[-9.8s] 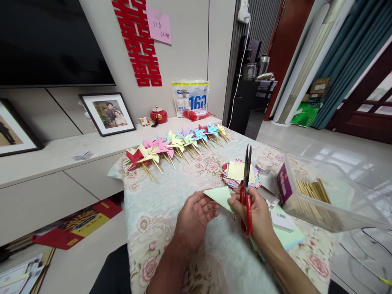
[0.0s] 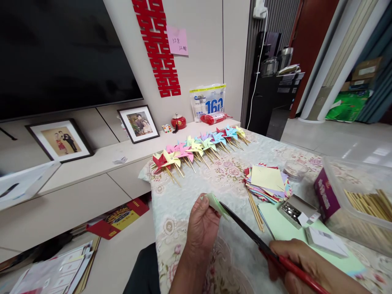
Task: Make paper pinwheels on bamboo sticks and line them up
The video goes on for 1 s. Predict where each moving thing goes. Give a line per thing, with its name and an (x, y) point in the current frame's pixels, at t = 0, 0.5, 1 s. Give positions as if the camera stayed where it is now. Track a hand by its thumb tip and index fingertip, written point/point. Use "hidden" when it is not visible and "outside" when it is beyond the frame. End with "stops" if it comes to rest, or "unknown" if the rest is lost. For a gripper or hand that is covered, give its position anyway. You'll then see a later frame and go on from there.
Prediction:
red-handled scissors: (269, 254) (271, 215) (274, 212)
light green paper square: (217, 206) (241, 208) (250, 221)
left hand: (209, 196)/(206, 198) (238, 211)/(237, 211) (231, 203)/(238, 204)
right hand: (278, 284)/(276, 285) (254, 217)/(251, 223) (253, 219)/(259, 218)

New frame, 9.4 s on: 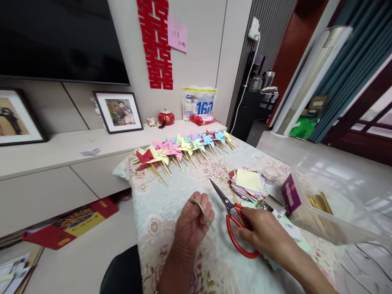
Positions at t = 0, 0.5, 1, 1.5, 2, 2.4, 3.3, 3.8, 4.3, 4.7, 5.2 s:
red-handled scissors: (233, 212) (277, 235) (278, 243) (280, 246) stops
light green paper square: (203, 212) (207, 210) (210, 209) (216, 206) (216, 203) (220, 205) (213, 204) (209, 206) (212, 207) (211, 212) (211, 211)
left hand: (200, 206)/(196, 211) (206, 204)/(199, 207) (209, 204)/(201, 206) (213, 202)/(208, 199) (215, 200)/(211, 201) (220, 208)/(214, 189) (214, 207)/(213, 201) (214, 211)/(213, 203) (211, 211)/(210, 196) (212, 210)/(212, 207) (212, 208)/(209, 206)
right hand: (242, 228)/(246, 230) (299, 250)/(291, 249) (299, 262)/(293, 256) (282, 247)/(278, 244) (223, 201)/(222, 192) (224, 202)/(223, 195) (216, 210)/(216, 198) (218, 206)/(215, 210) (221, 202)/(222, 211) (221, 202)/(221, 211) (218, 212)/(216, 202)

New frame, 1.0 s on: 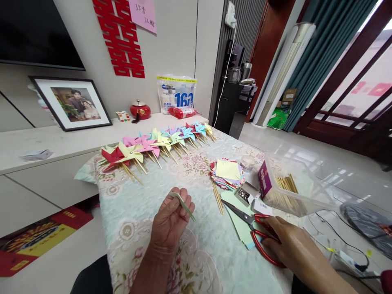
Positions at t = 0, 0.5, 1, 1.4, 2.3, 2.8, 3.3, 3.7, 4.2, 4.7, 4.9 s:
light green paper square: (184, 205) (192, 201) (193, 197) (197, 198) (191, 199) (187, 201) (190, 201) (188, 206) stops
left hand: (181, 199)/(175, 203) (189, 197)/(184, 194) (192, 194)/(189, 196) (196, 202)/(192, 183) (191, 201)/(192, 195) (192, 205)/(192, 197) (188, 206)/(189, 190) (189, 205)/(190, 202) (189, 202)/(187, 201) stops
right hand: (270, 238)/(266, 234) (255, 229)/(252, 226) (201, 193)/(200, 185) (201, 195)/(202, 187) (194, 204)/(195, 192) (195, 200)/(194, 204) (199, 195)/(200, 204) (197, 195)/(198, 204) (194, 205)/(194, 195) (195, 211)/(192, 197) (196, 210)/(192, 198)

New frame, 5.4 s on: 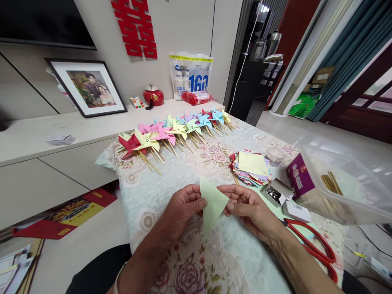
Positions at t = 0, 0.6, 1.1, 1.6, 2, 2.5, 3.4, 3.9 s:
light green paper square: (213, 204) (216, 211) (220, 220) (227, 208) (223, 207) (216, 205) (211, 208) (211, 212)
left hand: (211, 202)/(209, 196) (215, 208)/(210, 200) (222, 219)/(216, 206) (231, 235)/(218, 185) (221, 208)/(216, 190) (220, 207)/(219, 190) (216, 206)/(215, 195) (215, 208)/(216, 198)
right hand: (226, 206)/(219, 190) (225, 201)/(218, 191) (220, 212)/(215, 192) (228, 206)/(222, 180) (225, 206)/(219, 182) (223, 204)/(217, 186) (219, 213)/(212, 194) (223, 207)/(217, 188)

